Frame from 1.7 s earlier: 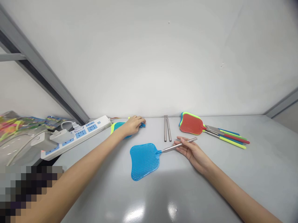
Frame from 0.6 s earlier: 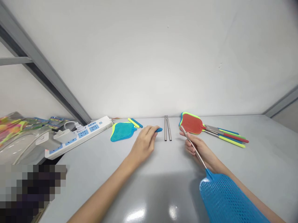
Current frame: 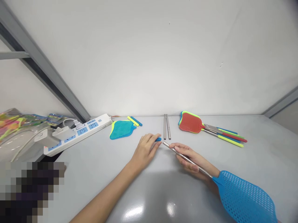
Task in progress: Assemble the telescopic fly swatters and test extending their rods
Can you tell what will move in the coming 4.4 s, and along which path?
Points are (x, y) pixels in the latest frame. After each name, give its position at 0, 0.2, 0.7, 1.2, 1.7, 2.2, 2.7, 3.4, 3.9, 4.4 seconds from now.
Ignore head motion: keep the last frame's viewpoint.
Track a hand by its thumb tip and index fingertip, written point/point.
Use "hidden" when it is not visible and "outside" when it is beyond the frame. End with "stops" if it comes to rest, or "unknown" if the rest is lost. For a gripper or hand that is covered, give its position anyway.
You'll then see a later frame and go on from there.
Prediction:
blue fly swatter head with telescopic metal rod: (233, 191) (233, 190) (231, 193) (230, 196) (232, 192) (234, 183) (227, 133) (204, 123) (168, 100) (158, 107)
blue handle grip: (156, 139) (146, 135) (148, 144) (150, 143) (163, 145) (164, 150) (168, 152) (179, 176) (162, 168) (159, 166)
left hand: (159, 143)/(162, 136) (151, 137)/(152, 129) (145, 133)/(142, 132) (148, 133)/(145, 133) (161, 144)/(155, 136) (160, 143)/(157, 145) (166, 148)/(165, 152) (179, 171)/(182, 182) (171, 161)/(166, 172) (168, 157)/(160, 174)
right hand: (176, 147)/(168, 148) (175, 148)/(167, 148) (168, 161)/(161, 163) (170, 157)/(162, 158) (174, 150)/(167, 148) (177, 146)/(166, 144) (190, 135)/(179, 143) (199, 126)/(199, 130) (163, 105)/(169, 121) (155, 110)/(161, 126)

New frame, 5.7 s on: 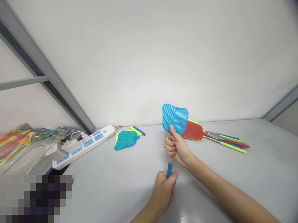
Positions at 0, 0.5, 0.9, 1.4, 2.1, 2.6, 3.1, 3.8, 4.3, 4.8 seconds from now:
blue fly swatter head with telescopic metal rod: (174, 123) (177, 123) (178, 122) (183, 129) (180, 126) (164, 131) (122, 129) (118, 149) (124, 155) (124, 154)
blue handle grip: (169, 176) (169, 176) (170, 174) (163, 173) (164, 186) (166, 199) (162, 168) (172, 152) (177, 155) (182, 145)
left hand: (178, 169)/(171, 184) (175, 168)/(173, 182) (172, 163)/(176, 172) (167, 168)/(169, 174) (171, 165)/(169, 175) (168, 161)/(170, 165) (152, 149)/(148, 145) (129, 143)/(139, 142) (137, 147)/(148, 145) (135, 145)/(140, 152)
right hand: (172, 126)/(174, 140) (175, 125)/(176, 140) (177, 124)/(179, 137) (180, 130)/(178, 143) (171, 131)/(173, 143) (160, 139)/(156, 150) (159, 142)/(153, 156) (165, 149)/(161, 156) (168, 153)/(163, 160) (176, 133)/(166, 144)

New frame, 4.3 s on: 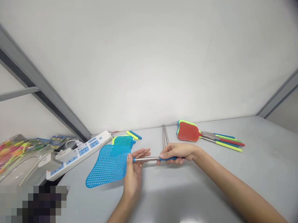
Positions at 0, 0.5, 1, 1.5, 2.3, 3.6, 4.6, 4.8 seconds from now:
blue fly swatter head with telescopic metal rod: (118, 162) (118, 162) (116, 168) (122, 167) (126, 171) (139, 170) stops
blue handle grip: (171, 159) (176, 148) (160, 133) (178, 144) (182, 153) (193, 164) stops
left hand: (131, 153)/(143, 150) (129, 151)/(135, 158) (126, 152)/(132, 164) (135, 154)/(139, 164) (144, 159)/(148, 173) (155, 162)/(158, 173) unknown
right hand: (162, 157)/(158, 164) (168, 137)/(159, 149) (169, 130)/(155, 133) (155, 145)/(153, 151) (151, 154)/(151, 173) (158, 162)/(165, 175) (159, 162)/(166, 175) (161, 161)/(165, 175)

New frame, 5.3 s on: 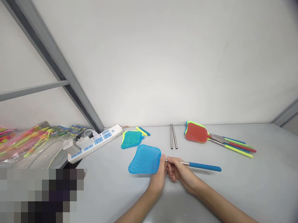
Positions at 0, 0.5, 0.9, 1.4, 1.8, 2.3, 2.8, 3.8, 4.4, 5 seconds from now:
blue fly swatter head with telescopic metal rod: (151, 160) (152, 163) (151, 163) (150, 159) (150, 158) (148, 158) (145, 157) stops
blue handle grip: (205, 167) (205, 162) (201, 161) (204, 158) (206, 159) (207, 158) (211, 164) (209, 170) (204, 164) (204, 164)
left hand: (167, 154)/(169, 171) (169, 158)/(169, 169) (165, 156)/(165, 166) (165, 155)/(164, 169) (165, 154)/(162, 168) (164, 154)/(162, 168) (157, 153)/(160, 165) (163, 154)/(168, 167) stops
right hand: (169, 157)/(171, 172) (169, 159)/(175, 172) (167, 158)/(174, 168) (171, 155)/(177, 164) (172, 155)/(178, 164) (172, 154)/(179, 164) (171, 155)/(175, 170) (169, 156)/(166, 171) (169, 156)/(171, 167) (169, 156)/(173, 167)

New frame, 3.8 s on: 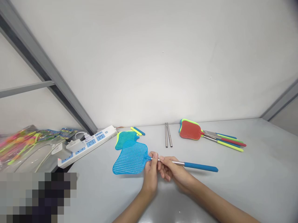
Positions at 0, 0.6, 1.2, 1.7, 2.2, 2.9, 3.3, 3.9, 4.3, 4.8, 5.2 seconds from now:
blue handle grip: (201, 167) (197, 161) stops
right hand: (163, 156)/(160, 170) (162, 155)/(165, 166) (163, 155)/(167, 166) stops

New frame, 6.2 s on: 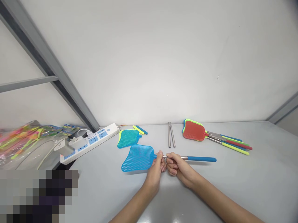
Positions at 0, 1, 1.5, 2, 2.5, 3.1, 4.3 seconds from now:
blue fly swatter head with telescopic metal rod: (144, 158) (141, 154) (141, 153) (142, 153) (141, 153) (135, 158) (136, 156)
left hand: (162, 151)/(162, 165) (159, 148)/(158, 160) (158, 148)/(157, 160) unknown

